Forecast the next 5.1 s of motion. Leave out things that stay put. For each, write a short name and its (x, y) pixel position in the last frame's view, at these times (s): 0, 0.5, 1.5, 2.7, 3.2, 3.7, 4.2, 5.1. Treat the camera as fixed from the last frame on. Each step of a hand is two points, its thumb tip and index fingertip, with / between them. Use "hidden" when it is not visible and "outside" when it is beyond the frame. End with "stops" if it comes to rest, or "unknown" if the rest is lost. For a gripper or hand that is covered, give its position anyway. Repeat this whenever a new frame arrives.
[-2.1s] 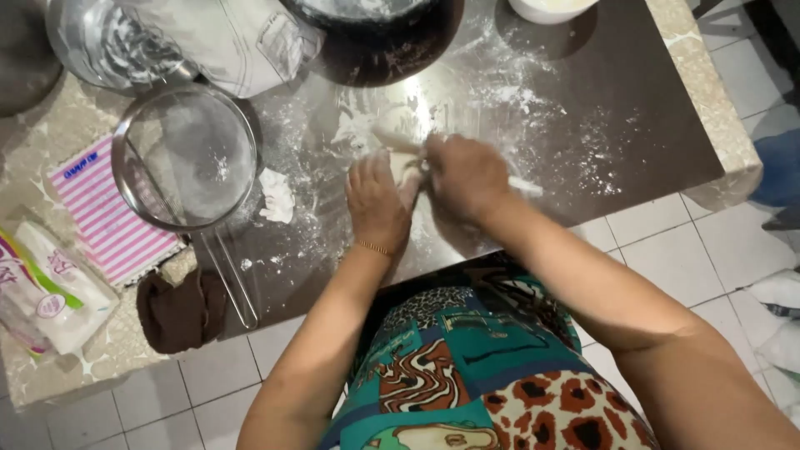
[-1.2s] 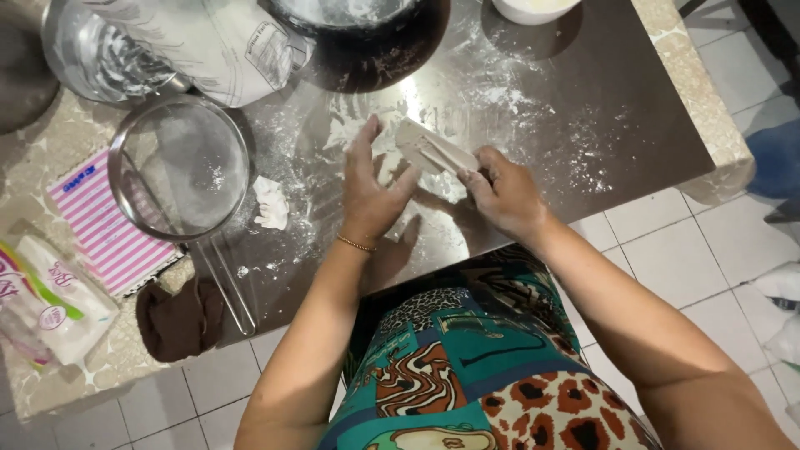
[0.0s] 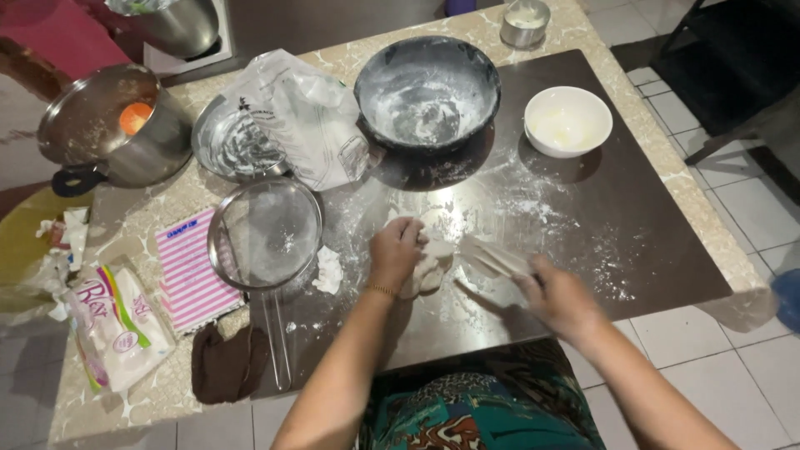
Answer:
white plastic spatula: (520, 269) (487, 274) (541, 280) (567, 252) stops
lump of white dough: (425, 266) (431, 271) (429, 270) (433, 246) (433, 266) (426, 269) (431, 264) (454, 277)
left hand: (422, 226)/(423, 227) (422, 289)/(426, 250) (442, 320)/(440, 251) (436, 292)/(430, 275) (434, 277)/(428, 282) (426, 283)/(431, 286) (389, 280)/(390, 263) (445, 299)/(447, 287)
right hand: (519, 289)/(522, 283) (470, 285)/(487, 277) (528, 289)/(521, 275) (423, 249)/(422, 264) (416, 225)/(421, 227) (435, 289)/(421, 230) (384, 270)/(393, 259) (450, 246)/(448, 241)

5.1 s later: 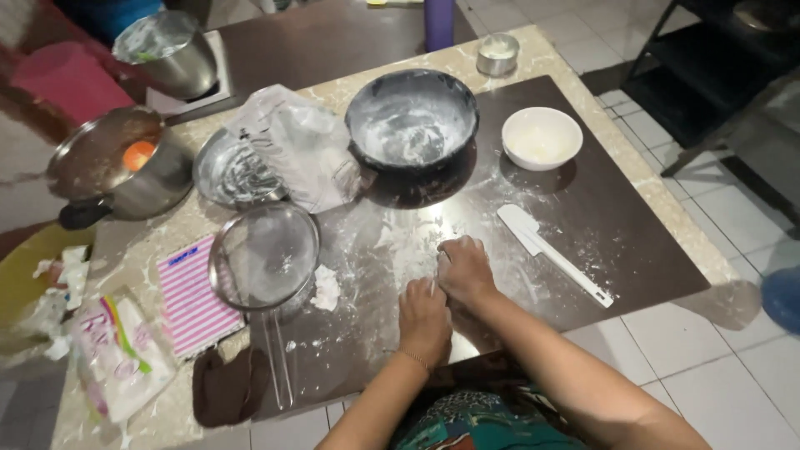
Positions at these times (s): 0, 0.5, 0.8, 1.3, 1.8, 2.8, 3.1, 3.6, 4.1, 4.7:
lump of white dough: (446, 283) (442, 284) (441, 277) (415, 275) (421, 279) (422, 284) (434, 276) (444, 267) (438, 258) (424, 276)
left hand: (440, 308)/(442, 296) (436, 317)/(433, 288) (436, 288)/(437, 285) (421, 289)/(417, 282) (438, 306)/(420, 270) (417, 297)/(403, 253) (423, 306)/(425, 276) (438, 291)/(410, 246) (438, 277)/(432, 273) (449, 287)/(433, 270)
right hand: (441, 256)/(440, 251) (429, 233)/(426, 230) (428, 222)/(427, 224) (404, 275)/(410, 266) (416, 257)/(417, 257) (410, 277)/(410, 263) (449, 245)/(450, 252) (443, 304)/(470, 235) (448, 265)/(438, 257) (405, 258)/(408, 257)

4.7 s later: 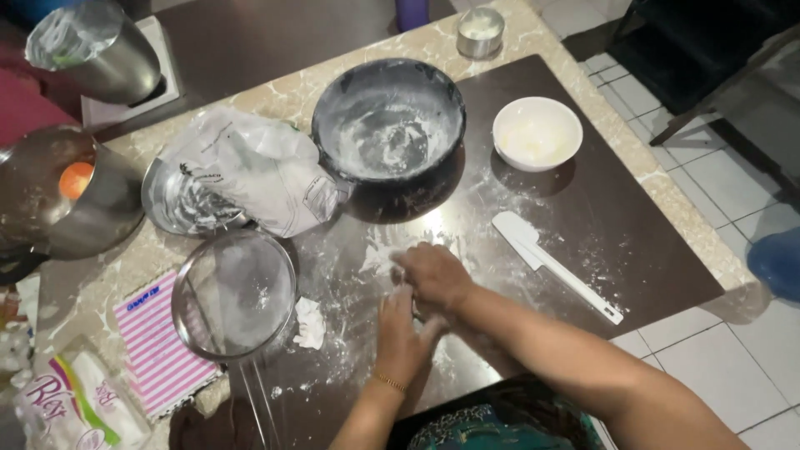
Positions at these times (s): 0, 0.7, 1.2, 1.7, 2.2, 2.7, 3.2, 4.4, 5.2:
lump of white dough: (419, 300) (420, 282) (407, 312) (420, 280) (429, 304) (424, 284) (396, 257) (386, 299) (416, 288)
left hand: (448, 314)/(429, 294) (418, 311)/(419, 292) (394, 318)/(386, 285) (416, 312)/(412, 277) (433, 321)/(425, 302) (427, 319)/(412, 291) (394, 269)/(383, 236) (379, 310)/(349, 268) (420, 321)/(420, 307)
right hand: (396, 280)/(399, 279) (409, 266)/(410, 250) (385, 298)/(394, 295) (389, 258)/(402, 262) (404, 261)/(405, 245) (378, 219)/(398, 216) (401, 243)/(397, 232) (360, 290)/(367, 279) (397, 267)/(399, 255)

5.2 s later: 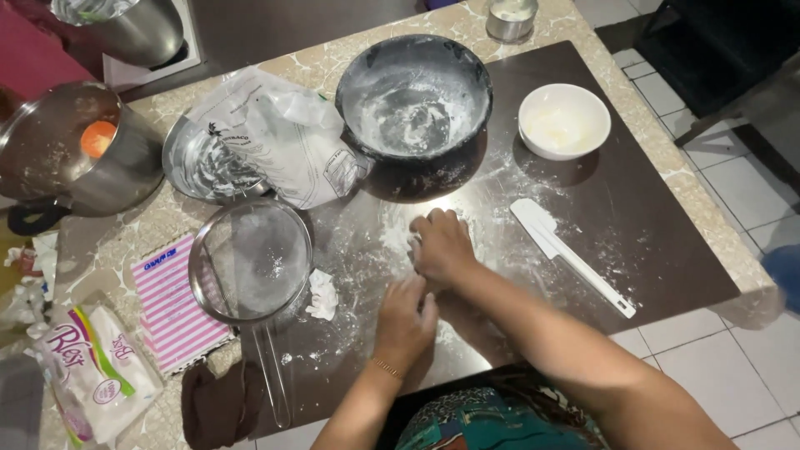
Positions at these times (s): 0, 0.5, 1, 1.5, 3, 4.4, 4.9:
lump of white dough: (429, 265) (423, 260) (402, 245) (418, 282) (405, 300) (379, 267) (429, 265)
left hand: (430, 297)/(431, 283) (410, 326)/(427, 277) (407, 306)/(407, 291) (410, 304)/(405, 268) (371, 286)/(348, 257) (355, 285)/(335, 261) (421, 282)/(429, 266)
right hand: (411, 243)/(413, 231) (397, 208)/(399, 198) (395, 244)/(401, 209) (405, 265)/(400, 253) (378, 278)/(383, 268) (353, 250)/(355, 249) (401, 224)/(411, 225)

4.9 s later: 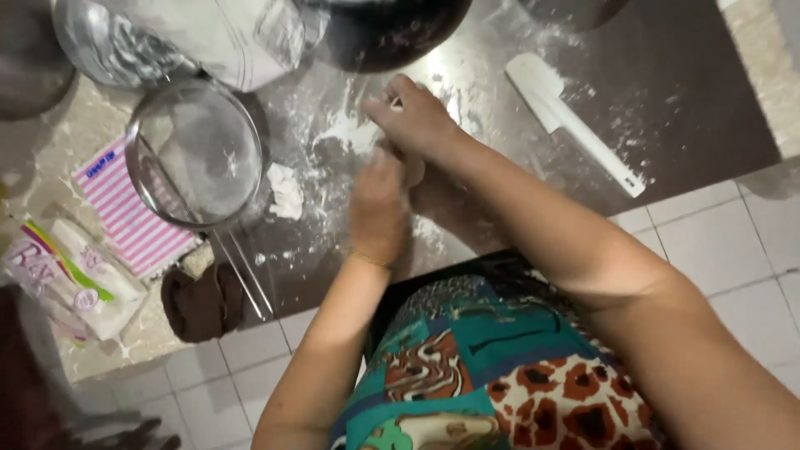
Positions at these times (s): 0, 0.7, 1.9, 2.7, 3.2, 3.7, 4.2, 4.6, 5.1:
white plastic spatula: (572, 122) (572, 122) (572, 122) (572, 122) (572, 122) (572, 122) (572, 122) (572, 122) (492, 49)
lump of white dough: (402, 153) (391, 152) (403, 102) (368, 157) (366, 126) (380, 146) (353, 135) (396, 138) (358, 159)
left hand: (395, 174)/(403, 154) (417, 193)/(400, 163) (388, 177)/(354, 132) (363, 168)/(347, 130) (370, 141)/(351, 110) (381, 155)/(368, 118) (352, 150)/(332, 131) (383, 145)/(383, 123) (353, 173)/(349, 157)
right hand: (363, 102)/(381, 103) (351, 85)/(356, 82) (422, 111)/(403, 75) (364, 162)/(367, 163) (350, 89)/(371, 90) (364, 127)/(373, 122) (326, 94)/(340, 104) (406, 64)/(407, 71) (358, 129)/(348, 109)

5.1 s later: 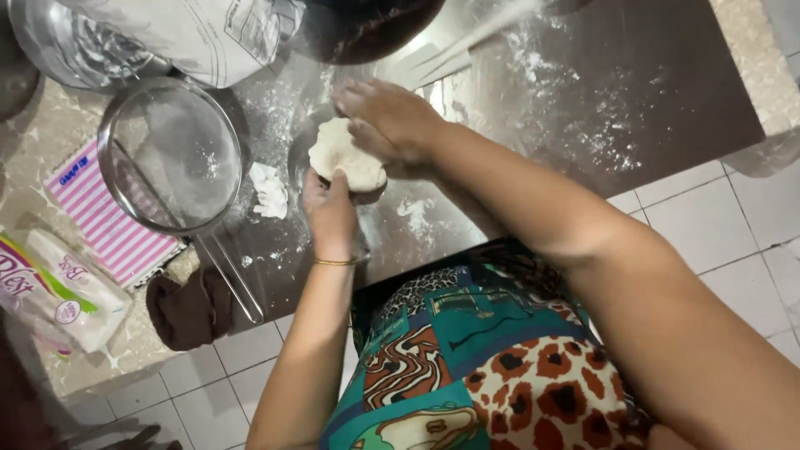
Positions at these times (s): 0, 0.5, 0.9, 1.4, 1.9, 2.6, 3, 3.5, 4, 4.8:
white plastic spatula: (481, 34) (508, 40) (514, 81) (489, 63) (456, 109) (457, 76) (424, 85) (485, 174) (498, 162) (482, 149)
lump of white dough: (346, 155) (370, 159) (377, 162) (376, 162) (380, 161) (381, 159) (379, 157) (375, 160) (386, 154) (394, 147)
left hand: (342, 170)/(337, 152) (375, 175)/(339, 162) (404, 181)/(355, 140) (409, 193)/(343, 132) (411, 190)/(348, 134) (410, 186)/(349, 133) (410, 186)/(347, 135) (406, 180)/(345, 129) (417, 173)/(352, 136) (419, 167)/(358, 131)
right hand: (344, 124)/(333, 103) (515, 71)/(493, 45) (521, 65)/(508, 57) (482, 103)/(488, 90) (451, 141)/(457, 125) (441, 91)/(449, 86) (411, 95)/(424, 88) (461, 191)/(464, 171) (474, 189)/(491, 182) (465, 174)/(484, 144)

